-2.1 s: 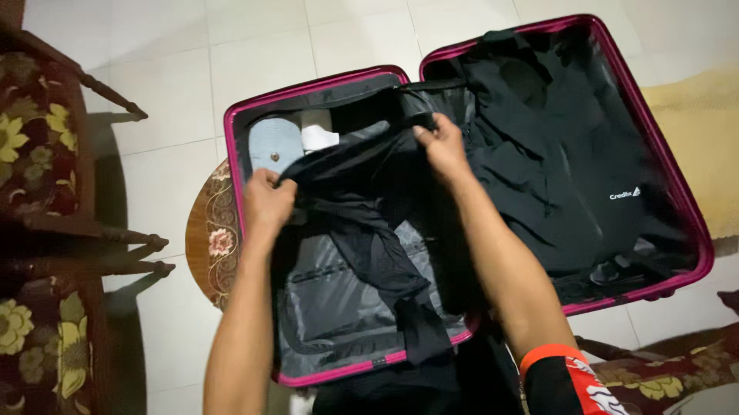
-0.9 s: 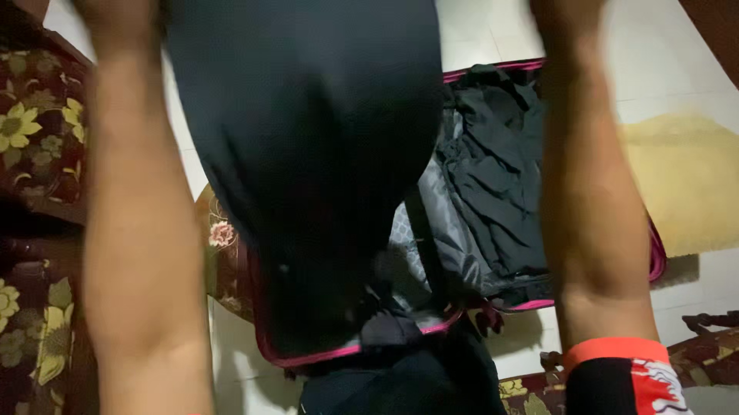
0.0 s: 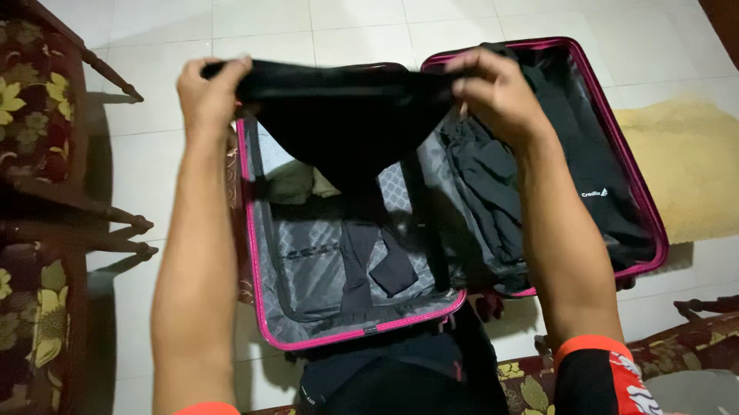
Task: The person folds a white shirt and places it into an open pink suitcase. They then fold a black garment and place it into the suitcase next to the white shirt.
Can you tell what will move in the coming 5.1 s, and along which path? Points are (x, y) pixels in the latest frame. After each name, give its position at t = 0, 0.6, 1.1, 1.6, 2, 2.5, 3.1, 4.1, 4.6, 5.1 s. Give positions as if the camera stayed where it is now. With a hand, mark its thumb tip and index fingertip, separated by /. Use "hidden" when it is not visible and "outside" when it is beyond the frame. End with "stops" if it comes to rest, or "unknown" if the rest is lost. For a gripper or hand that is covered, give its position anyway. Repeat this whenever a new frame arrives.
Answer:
black long-sleeved garment: (346, 138) (366, 237) (355, 216) (362, 220) (364, 143) (378, 59) (374, 223) (375, 209) (373, 200) (362, 84)
left hand: (245, 65)/(229, 63) (352, 172)/(352, 162) (301, 193)/(303, 169) (275, 190)/(284, 170) (243, 69)/(251, 55) (193, 37)/(200, 16) (376, 203)/(385, 183) (354, 230)/(350, 235) (358, 168)/(340, 165) (328, 136)/(325, 110)
right hand: (458, 97)/(449, 81) (347, 223)/(358, 211) (413, 176)/(407, 179) (452, 193)/(446, 175) (478, 70)/(462, 65) (550, 55)/(542, 11) (406, 202)/(401, 176) (399, 259)/(393, 243) (398, 159)/(394, 151) unknown

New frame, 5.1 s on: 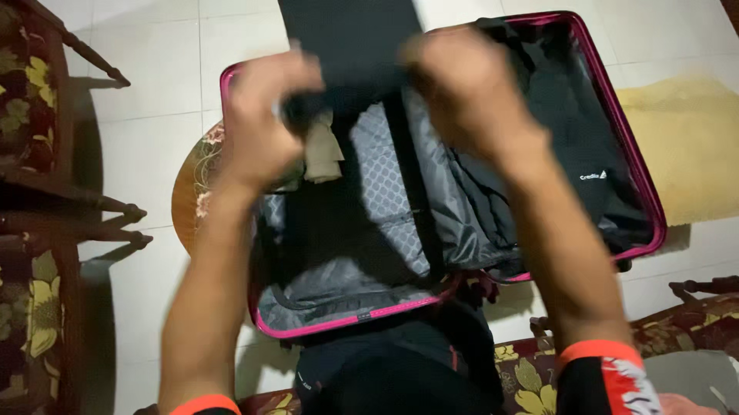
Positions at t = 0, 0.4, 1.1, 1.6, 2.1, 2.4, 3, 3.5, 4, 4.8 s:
black long-sleeved garment: (350, 52) (369, 168) (368, 163) (370, 164) (368, 162) (368, 160) (366, 161) (370, 166) (369, 175) (369, 183)
left hand: (314, 112)/(309, 82) (344, 237)/(347, 236) (357, 240)/(351, 245) (359, 240)/(347, 240) (366, 250)/(360, 245) (366, 246)/(359, 242) (361, 232)/(351, 225) (364, 250)/(359, 236) (361, 254)/(354, 254) (357, 184)/(340, 184)

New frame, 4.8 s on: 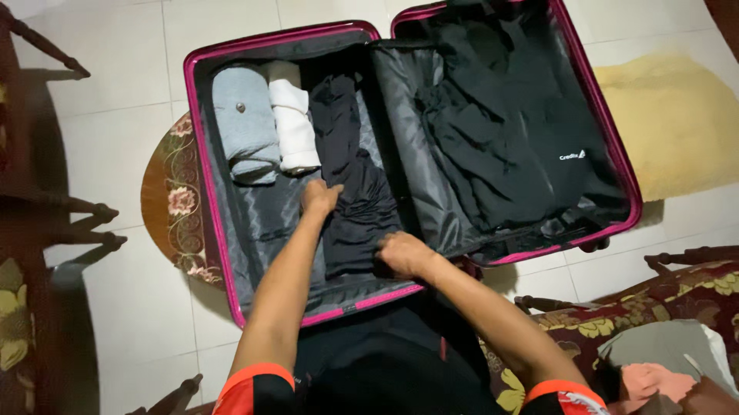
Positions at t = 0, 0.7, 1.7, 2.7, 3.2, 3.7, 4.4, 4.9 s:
left hand: (340, 186)/(323, 186) (360, 141)/(340, 136) (339, 200)/(327, 206) (323, 181)/(313, 190) (328, 204)/(318, 200) (388, 259)/(382, 228) (392, 252)/(382, 221) (382, 220)/(370, 193)
right hand: (389, 270)/(387, 261) (400, 277)/(395, 266) (391, 278)/(390, 267) (379, 167)/(391, 161) (380, 174)/(385, 161) (339, 165)/(336, 151) (371, 139)/(370, 133) (365, 148)/(376, 143)

